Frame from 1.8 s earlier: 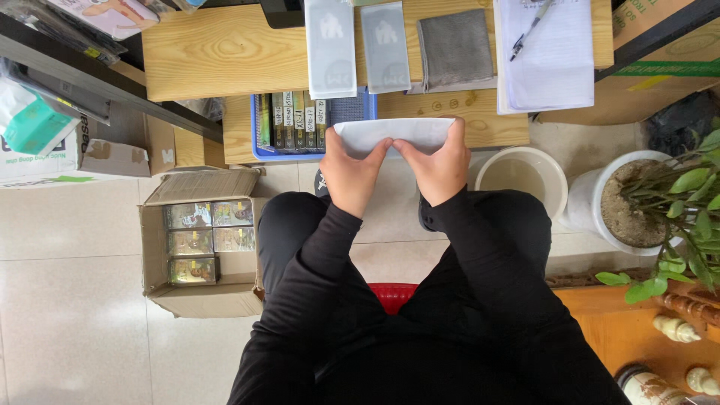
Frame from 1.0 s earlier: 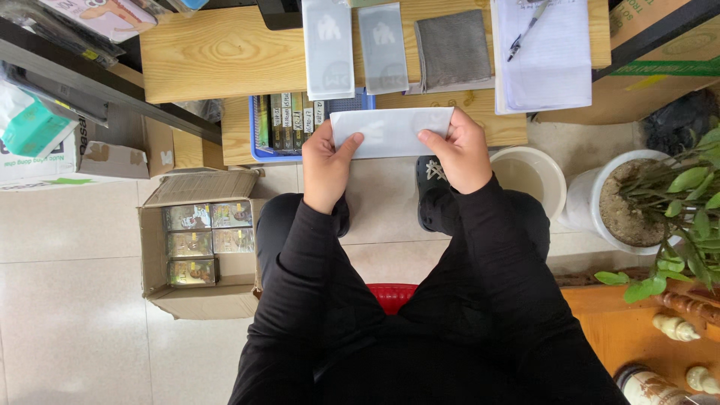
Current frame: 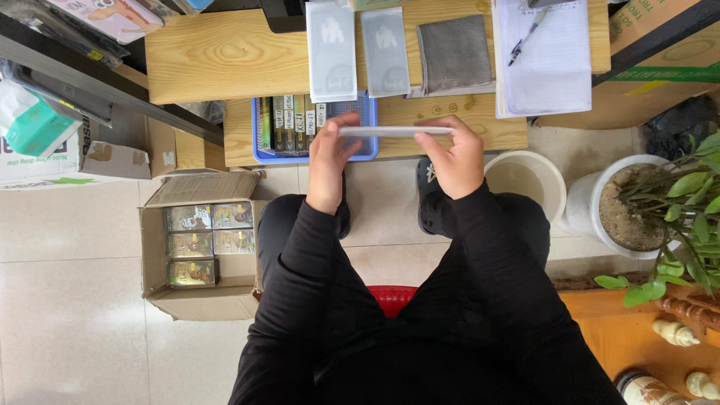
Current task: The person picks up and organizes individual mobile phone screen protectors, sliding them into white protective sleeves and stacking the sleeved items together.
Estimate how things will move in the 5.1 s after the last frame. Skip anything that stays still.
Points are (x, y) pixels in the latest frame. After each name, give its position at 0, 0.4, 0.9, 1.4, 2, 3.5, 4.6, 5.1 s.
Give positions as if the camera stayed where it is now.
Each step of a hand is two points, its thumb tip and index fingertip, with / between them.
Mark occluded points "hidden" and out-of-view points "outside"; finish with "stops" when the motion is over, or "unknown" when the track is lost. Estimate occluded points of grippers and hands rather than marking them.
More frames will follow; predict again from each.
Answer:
screen protector in white sleeve: (394, 132) (397, 135) (393, 134) (393, 130) (388, 127) (333, 53) stops
left hand: (330, 128)/(358, 123) (395, 149)/(355, 145) (385, 143)/(358, 144) (359, 132)/(362, 130) (351, 132)/(355, 131) (359, 143)/(360, 136) (379, 99)/(389, 106) (384, 101)/(391, 106)
right hand: (414, 139)/(421, 131) (402, 151)/(439, 137) (405, 142)/(427, 134) (421, 132)/(430, 124) (428, 134)/(429, 138) (363, 97)/(367, 92) unknown

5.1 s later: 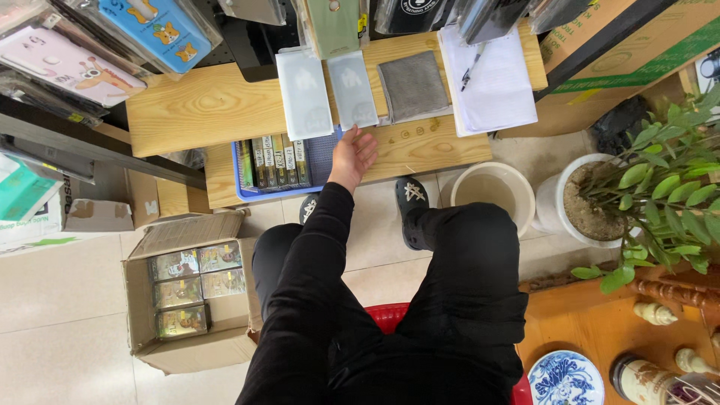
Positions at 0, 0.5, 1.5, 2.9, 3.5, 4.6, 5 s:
white protective sleeve: (352, 90) (353, 90) (369, 106) (334, 131) (402, 178) (397, 178) (384, 183)
black screen protector with gorilla print: hidden hidden hidden (326, 109) (407, 152) (406, 145) (385, 169)
left hand: (356, 130)/(363, 134) (355, 128)/(358, 134) (328, 137)/(348, 126) (310, 134)/(368, 133) (381, 169)/(434, 188) (375, 157)/(428, 165) (354, 155)/(411, 166)

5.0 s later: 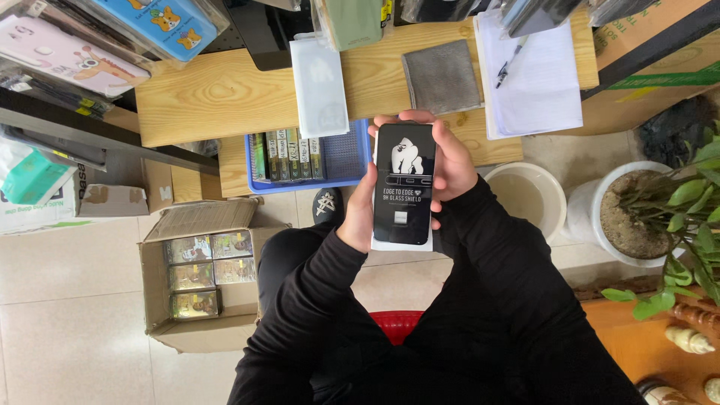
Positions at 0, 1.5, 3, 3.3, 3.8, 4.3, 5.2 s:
white protective sleeve: (402, 202) (329, 156) (351, 161) (369, 176) (375, 171) (353, 161) (381, 177)
black screen protector with gorilla print: (404, 183) (333, 146) (358, 158) (383, 176) (381, 169) (360, 157) (390, 177)
left hand: (370, 164)/(434, 179) (299, 143)/(354, 132) (316, 140)/(370, 139) (355, 161)/(391, 166) (353, 154)/(403, 163) (322, 137)/(374, 140) (365, 174)/(410, 173)
right hand: (457, 131)/(417, 105) (354, 263)/(326, 224) (359, 250)/(331, 212) (388, 208)/(364, 162) (403, 207)/(388, 147) (364, 242)/(334, 206) (421, 177)/(413, 116)

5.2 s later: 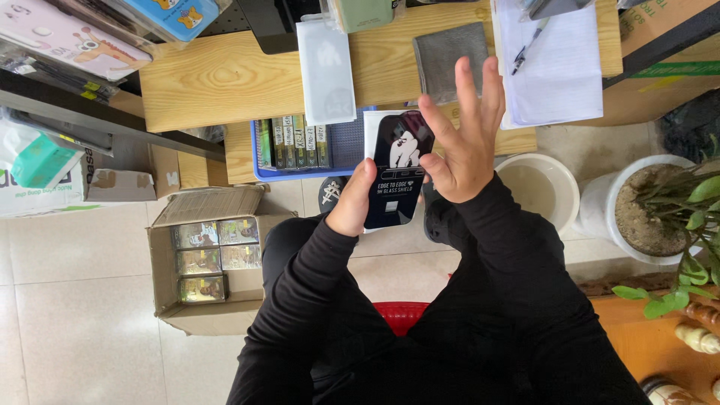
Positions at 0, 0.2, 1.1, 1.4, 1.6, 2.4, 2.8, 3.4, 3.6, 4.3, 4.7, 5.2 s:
white protective sleeve: (388, 169) (385, 165) (320, 130) (300, 131) (302, 129) (325, 137) (316, 136) (331, 139) (324, 139) (379, 163) (395, 164) (384, 144)
black screen protector with gorilla print: (397, 169) (390, 165) (323, 125) (300, 120) (302, 122) (326, 131) (319, 131) (338, 133) (344, 133) (392, 154) (411, 156) (435, 142)
left hand: (372, 165)/(418, 164) (357, 158)/(413, 162) (283, 120)/(345, 102) (263, 119)/(300, 85) (264, 119)/(298, 87) (282, 121)/(332, 98) (274, 121)/(320, 97) (308, 124)/(339, 105) (320, 124)/(331, 104) (406, 181)/(382, 111) (422, 199)/(407, 124) (407, 169)/(393, 114)
right hand: (429, 170)/(423, 104) (433, 165)/(431, 96) (386, 214)/(362, 154) (384, 225)/(355, 173) (385, 225)/(355, 173) (382, 222)/(357, 181) (389, 216)/(367, 170) (375, 239)/(352, 198) (377, 243)/(351, 203) (418, 202)/(387, 154) (447, 147)/(425, 101) (472, 113)/(449, 79)

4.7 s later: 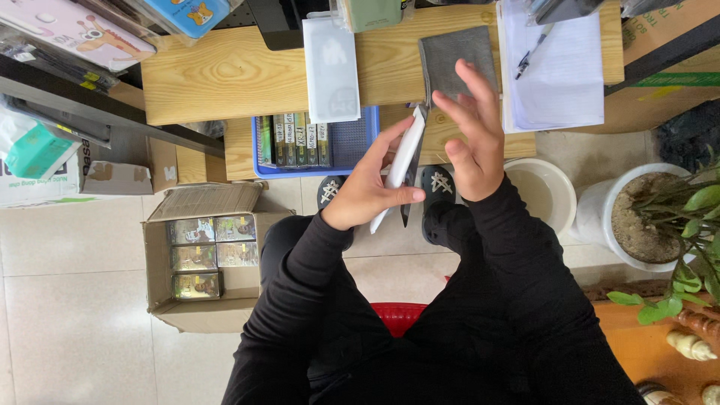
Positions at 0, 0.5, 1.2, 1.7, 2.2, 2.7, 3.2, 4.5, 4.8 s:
white protective sleeve: (399, 165) (389, 145) (376, 150) (383, 153) (382, 149) (380, 148) (380, 150) (391, 132) (394, 138)
black screen protector with gorilla print: (416, 158) (440, 145) (457, 151) (457, 139) (443, 140) (448, 137) (459, 151) (469, 142) (463, 150)
left hand: (427, 200)/(413, 126) (412, 170)/(399, 115) (381, 149)/(383, 123) (390, 153)/(392, 125) (395, 152)/(384, 117) (390, 150)/(380, 118) (386, 149)/(383, 121) (382, 145)/(380, 152) (388, 151)/(391, 148)
right hand: (454, 149)/(433, 103) (478, 117)/(455, 82) (508, 129)/(453, 93) (504, 103)/(458, 76) (462, 119)/(448, 88) (485, 107)/(457, 74) (500, 108)/(450, 97) (512, 129)/(486, 73) (489, 140)/(475, 80)

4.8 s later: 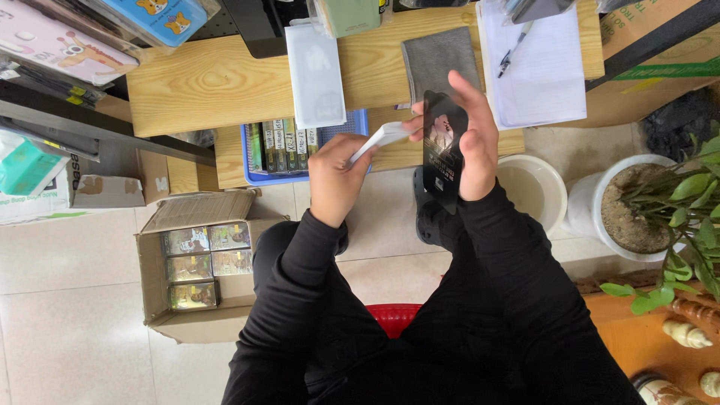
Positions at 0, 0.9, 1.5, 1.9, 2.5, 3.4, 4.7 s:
white protective sleeve: (378, 141) (379, 140) (376, 162) (373, 157) (374, 163) (383, 162) (388, 173)
black screen protector with gorilla print: (443, 150) (451, 142) (447, 140) (453, 118) (441, 121) (444, 121) hidden
left hand: (373, 153)/(376, 150) (372, 154)/(372, 154) (377, 153)/(380, 154) (380, 155)/(383, 157) (387, 161)/(389, 157) (393, 165)/(391, 163) (369, 146)/(370, 142)
right hand: (467, 138)/(452, 81) (474, 122)/(462, 74) (486, 101)/(460, 72) (517, 94)/(497, 69) (488, 93)/(489, 78) (470, 97)/(493, 77) (395, 152)/(394, 134)

